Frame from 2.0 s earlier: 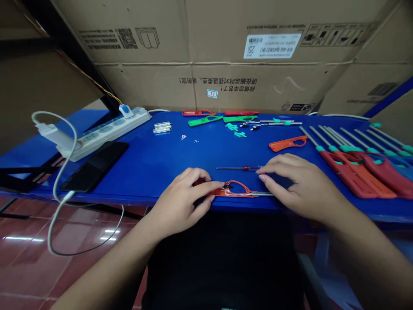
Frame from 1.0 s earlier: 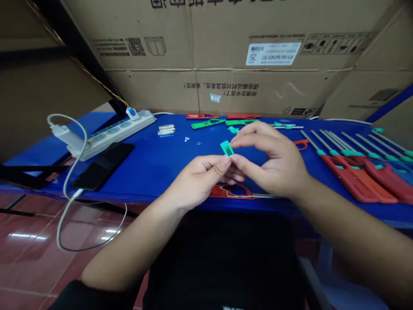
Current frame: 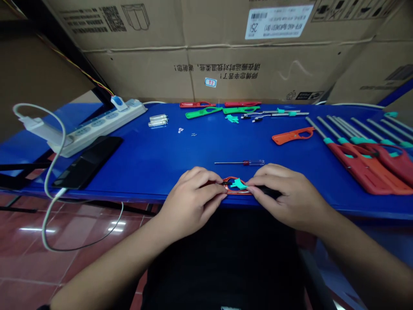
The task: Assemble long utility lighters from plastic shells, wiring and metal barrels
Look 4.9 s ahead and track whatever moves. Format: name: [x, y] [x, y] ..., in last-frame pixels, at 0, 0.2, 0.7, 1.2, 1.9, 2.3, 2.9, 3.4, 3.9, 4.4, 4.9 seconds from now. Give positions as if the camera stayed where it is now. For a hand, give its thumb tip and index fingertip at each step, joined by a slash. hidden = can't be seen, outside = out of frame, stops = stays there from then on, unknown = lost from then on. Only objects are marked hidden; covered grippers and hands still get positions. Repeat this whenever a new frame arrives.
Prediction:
open orange lighter shell with metal barrel: [239, 189] [237, 190] [235, 191] [233, 190] [233, 190] [233, 190] [232, 190] [231, 189] [231, 189] [231, 192] [230, 193]
teal plastic trigger: [238, 183] [236, 187] [234, 188] [230, 188] [230, 187] [229, 188] [227, 187] [230, 189] [227, 186] [227, 189] [226, 191]
left hand: [224, 196]/[229, 192] [223, 196]/[229, 193] [221, 199]/[226, 199] [223, 198]/[228, 200] [221, 197]/[229, 196] [221, 196]/[224, 199] [222, 197]/[233, 191] [222, 199]/[235, 191] [223, 198]/[233, 195] [220, 200]/[224, 199] [217, 200]/[222, 202]
right hand: [252, 188]/[245, 190] [250, 190]/[244, 193] [247, 192]/[244, 199] [241, 191]/[241, 201] [241, 190]/[241, 201] [240, 192]/[239, 201] [234, 193]/[236, 199] [233, 189]/[232, 195] [234, 189]/[236, 195] [236, 194]/[237, 203] [237, 195]/[237, 205]

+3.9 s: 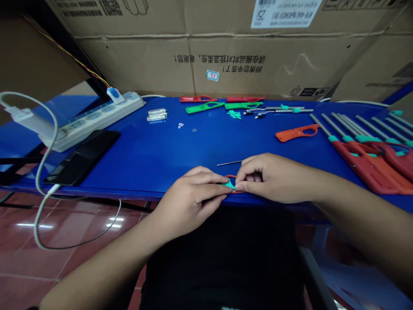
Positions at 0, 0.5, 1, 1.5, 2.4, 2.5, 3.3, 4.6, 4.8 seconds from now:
open orange lighter shell with metal barrel: [234, 187] [234, 190] [233, 191] [230, 190] [227, 183] stops
teal plastic trigger: [230, 184] [230, 188] [229, 190] [225, 188] [224, 181] stops
left hand: [226, 197]/[236, 193] [222, 198]/[227, 198] [219, 199]/[224, 200] [223, 199]/[226, 182] [220, 191]/[224, 174] [219, 188]/[225, 174] [216, 192]/[220, 176] [218, 193]/[224, 180] [218, 194]/[224, 180]
right hand: [236, 187]/[238, 193] [239, 192]/[239, 202] [240, 193]/[239, 203] [233, 192]/[233, 198] [230, 181]/[229, 188] [231, 181]/[230, 188] [230, 182]/[230, 190] [225, 185]/[227, 193] [226, 187]/[227, 192]

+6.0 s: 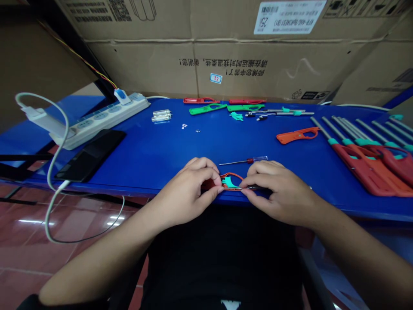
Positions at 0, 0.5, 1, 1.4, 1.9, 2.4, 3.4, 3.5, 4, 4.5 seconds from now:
left hand: [222, 187]/[220, 190] [218, 184]/[218, 190] [227, 191]/[226, 193] [222, 189]/[217, 198] [218, 188]/[214, 196] [219, 187]/[215, 196] [219, 186]/[214, 194] [220, 186]/[215, 193] [223, 186]/[224, 180] [221, 190]/[224, 186]
right hand: [246, 190]/[239, 190] [246, 189]/[240, 189] [246, 190]/[240, 191] [246, 190]/[241, 192] [247, 190]/[240, 190] [243, 195]/[235, 193] [248, 192]/[239, 192] [250, 193]/[241, 190] [260, 188]/[251, 186] [259, 187]/[252, 187]

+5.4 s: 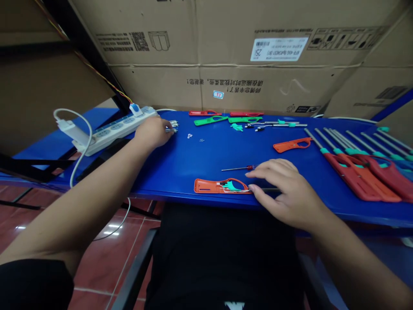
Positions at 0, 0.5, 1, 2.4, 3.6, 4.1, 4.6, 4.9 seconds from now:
small clear gas tank: [170, 125] [188, 162] [204, 181] [203, 173] [211, 184] [213, 186] [221, 196] [219, 194]
left hand: [174, 134]/[171, 131] [193, 162]/[193, 160] [210, 185]/[214, 180] [211, 175]/[214, 165] [209, 181]/[221, 176] [209, 185]/[222, 180] [214, 193]/[230, 190] [212, 192]/[229, 189]
right hand: [254, 186]/[248, 179] [229, 196]/[225, 193] [224, 170]/[220, 168] [216, 158]/[215, 159] [225, 176]/[224, 183] [227, 181]/[228, 186] [232, 195]/[230, 198] [230, 191]/[229, 194]

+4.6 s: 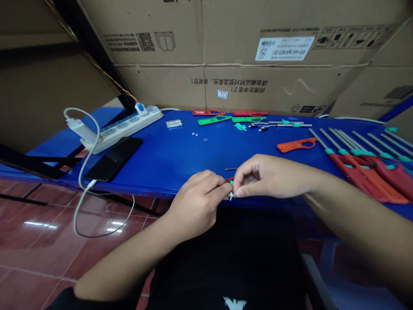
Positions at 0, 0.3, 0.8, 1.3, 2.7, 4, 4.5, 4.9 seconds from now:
small clear gas tank: [225, 194] [224, 192] [224, 189] [223, 189] [211, 185] [216, 189] stops
left hand: [218, 191]/[233, 189] [216, 190]/[233, 188] [221, 189]/[234, 186] [215, 192]/[231, 187] [213, 187]/[219, 180] [217, 191]/[223, 184] stops
right hand: [235, 194]/[234, 197] [233, 189]/[232, 193] [238, 186]/[233, 190] [244, 187]/[233, 194] [232, 191]/[230, 193] [231, 187]/[230, 190] stops

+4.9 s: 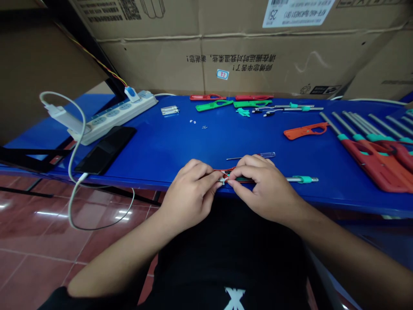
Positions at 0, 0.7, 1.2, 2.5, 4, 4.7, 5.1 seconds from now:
small clear gas tank: [218, 181] [218, 181] [215, 179] [215, 176] [214, 174] stops
left hand: [219, 183]/[226, 175] [220, 184]/[227, 175] [217, 182]/[223, 172] [216, 179]/[222, 167] [210, 176]/[213, 174] [209, 174]/[213, 172] [209, 171]/[213, 167]
right hand: [232, 178]/[229, 182] [233, 180]/[229, 184] [269, 184]/[264, 173] [236, 186]/[225, 176] [240, 185]/[228, 177] [239, 186]/[228, 172] [266, 175]/[260, 164]

